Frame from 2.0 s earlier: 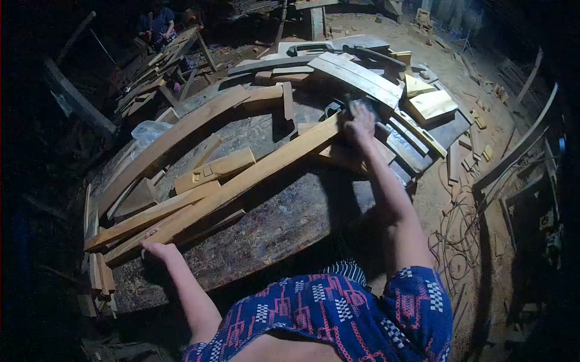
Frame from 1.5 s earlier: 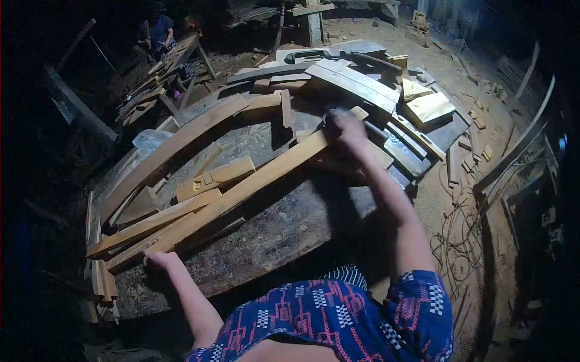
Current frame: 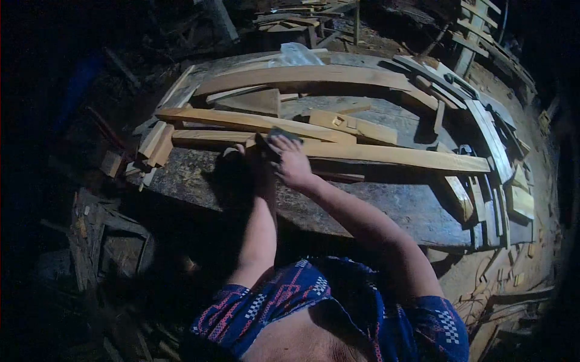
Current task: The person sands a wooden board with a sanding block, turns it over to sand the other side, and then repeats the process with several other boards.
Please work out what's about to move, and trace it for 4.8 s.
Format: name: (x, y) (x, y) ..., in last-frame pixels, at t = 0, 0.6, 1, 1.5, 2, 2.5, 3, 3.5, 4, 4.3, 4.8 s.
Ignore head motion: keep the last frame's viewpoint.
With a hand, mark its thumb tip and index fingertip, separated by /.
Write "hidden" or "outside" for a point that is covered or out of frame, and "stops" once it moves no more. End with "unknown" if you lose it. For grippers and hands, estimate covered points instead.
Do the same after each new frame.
dark sanding block: (281, 141) (469, 160) (388, 156) (486, 163) (462, 156) (401, 148) (488, 161) (423, 156) (479, 162) (395, 147) (456, 154)
long, slightly curved light wooden board: (372, 154) (372, 154) (391, 156) (379, 154) (383, 156) (362, 154) (381, 156) (377, 157) (369, 155) (365, 155) (349, 151)
left hand: (232, 150)/(246, 141) (236, 147)/(253, 137) (247, 138)/(254, 138) (246, 137)/(252, 137) (247, 137)/(254, 137) (244, 138)/(253, 139) (244, 137)/(253, 137) (244, 137)/(252, 138) (241, 139)/(249, 138) (242, 139)/(254, 139) (240, 144)/(254, 138)
right hand: (274, 167)/(270, 144) (455, 170)/(463, 157) (391, 177)/(385, 156) (475, 171)/(481, 158) (455, 170)/(459, 155) (399, 172)/(397, 151) (479, 165)/(487, 151) (422, 175)/(417, 155) (467, 169)/(476, 153) (392, 169)/(389, 147) (439, 157)/(444, 149)

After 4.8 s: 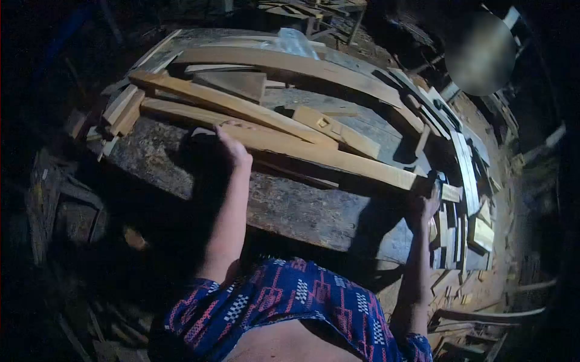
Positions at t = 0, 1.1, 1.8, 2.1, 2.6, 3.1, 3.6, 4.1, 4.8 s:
dark sanding block: (436, 184) (431, 183) (455, 190) (459, 197) (455, 194) (395, 170) (461, 195) (369, 161) (258, 136)
long, slightly curved light wooden board: (331, 158) (344, 161) (359, 165) (357, 165) (357, 164) (345, 160) (354, 165) (339, 160) (320, 157)
left hand: (214, 127)/(231, 124) (210, 133)/(233, 120) (229, 123)/(235, 121) (229, 121)/(235, 121) (231, 121)/(236, 118) (227, 121)/(234, 119) (227, 122)/(233, 121) (225, 124)/(232, 120) (212, 128)/(230, 118)
right hand: (419, 183)/(425, 176) (414, 191)/(423, 176) (440, 195)/(452, 186) (448, 190)/(455, 188) (442, 198)/(451, 188) (384, 186)/(390, 170) (454, 195)/(461, 187) (371, 185)/(369, 166) (253, 165)/(248, 137)

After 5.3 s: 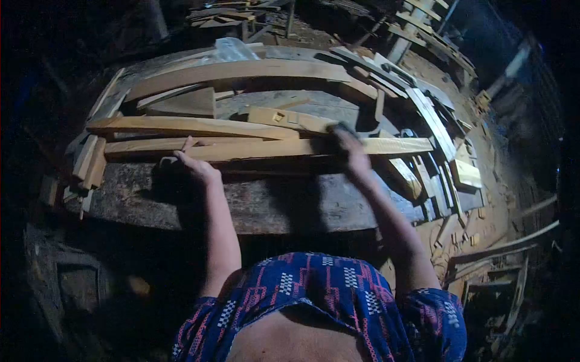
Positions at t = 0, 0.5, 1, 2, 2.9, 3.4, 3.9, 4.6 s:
dark sanding block: (344, 134) (326, 150) (430, 142) (374, 137) (379, 135) (406, 142) (216, 150) (418, 180)
long, slightly curved light wooden board: (299, 147) (331, 148) (327, 147) (320, 146) (315, 145) (300, 147) (296, 148) (330, 138)
left hand: (176, 152)/(188, 137) (189, 146)/(192, 141) unknown
right hand: (340, 152)/(336, 133) (324, 175)/(318, 152) (420, 146)/(428, 135) (368, 156)/(369, 137) (371, 154)/(374, 134) (391, 152)/(399, 133) (225, 175)/(212, 156) (429, 184)/(419, 176)

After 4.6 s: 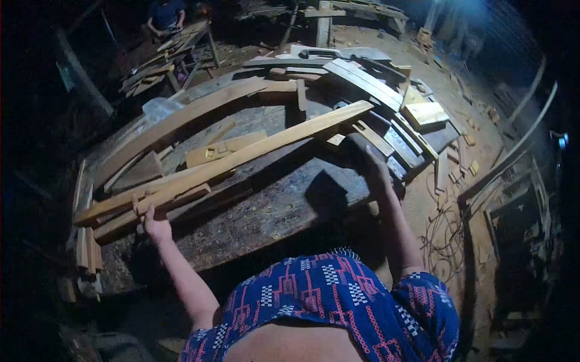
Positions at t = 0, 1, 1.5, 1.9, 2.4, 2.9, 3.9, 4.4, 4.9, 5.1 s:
dark sanding block: (356, 148) (306, 155) (313, 137) (294, 148) (287, 146) (377, 122) (378, 117) (376, 120) (305, 141) (294, 145)
long, slightly curved light wooden board: (254, 150) (279, 139) (260, 157) (259, 165) (257, 166) (266, 163) (268, 162) (266, 161) (265, 162) (257, 166)
left hand: (147, 207)/(136, 194) (140, 199)/(144, 199) (147, 209)/(155, 200) (143, 214)/(154, 210) (144, 209)/(153, 209) (145, 211)/(152, 210) (142, 212)/(153, 210) (142, 212)/(152, 209) (142, 212)/(153, 210) (142, 214)/(149, 208)
right hand: (369, 146)/(357, 143) (320, 142)/(306, 145) (313, 142)/(304, 137) (289, 163)/(290, 146) (301, 163)/(288, 147) (364, 130)/(369, 117) (366, 126)/(371, 112) (361, 126)/(363, 115) (306, 157)/(301, 142) (305, 159)/(294, 145)

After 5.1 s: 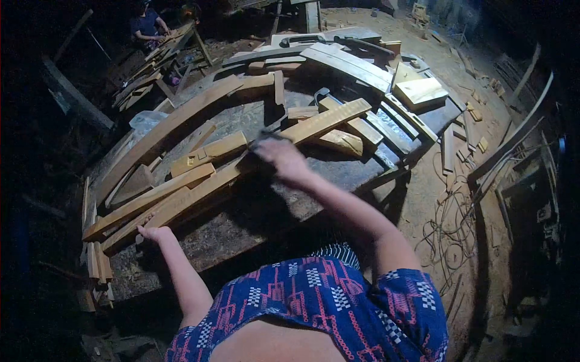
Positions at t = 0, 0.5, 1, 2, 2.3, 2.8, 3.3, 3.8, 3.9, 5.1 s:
dark sanding block: (267, 144) (330, 111) (322, 112) (321, 110) (343, 106) (211, 173) (170, 200) (211, 169) (302, 118) (330, 108)
long, slightly curved light wooden board: (243, 166) (250, 162) (250, 162) (245, 164) (229, 172) (213, 181) (204, 186) (213, 181) (221, 175) (254, 160)
left hand: (137, 225)/(144, 218) (136, 226)/(144, 218) (136, 226)/(146, 221) (136, 227)/(146, 220) (135, 225)/(143, 218) (140, 225)/(149, 214) (141, 234)/(148, 211) (138, 228)/(149, 207) (140, 220)/(150, 208) (141, 219)/(148, 216)
right hand: (281, 157)/(267, 143) (317, 129)/(319, 116) (315, 127)/(314, 108) (316, 131)/(310, 113) (335, 112)/(340, 100) (227, 184)/(210, 176) (186, 210)/(171, 198) (227, 182)/(212, 172) (295, 136)/(290, 122) (321, 132)/(321, 112)

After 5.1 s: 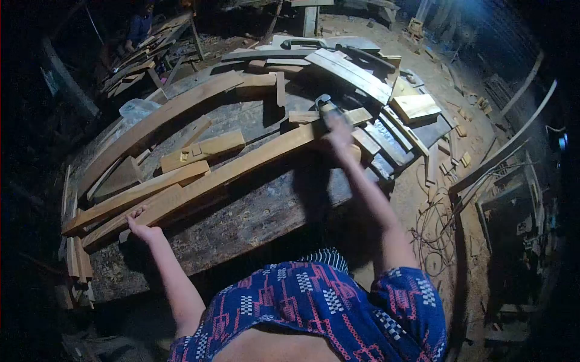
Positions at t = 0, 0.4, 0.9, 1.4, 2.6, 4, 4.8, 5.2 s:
dark sanding block: (333, 116) (337, 113) (247, 157) (319, 125) (274, 140) (349, 113) (270, 143) (309, 127)
long, slightly curved light wooden board: (249, 161) (247, 162) (264, 149) (224, 173) (239, 164) (252, 155) (242, 161) (236, 164)
right hand: (322, 139)/(323, 119) (328, 130)/(326, 115) (251, 178)/(243, 161) (305, 146)/(306, 123) (269, 161)/(264, 142) (336, 130)/(339, 114) (275, 161)/(265, 146) (297, 150)/(299, 126)

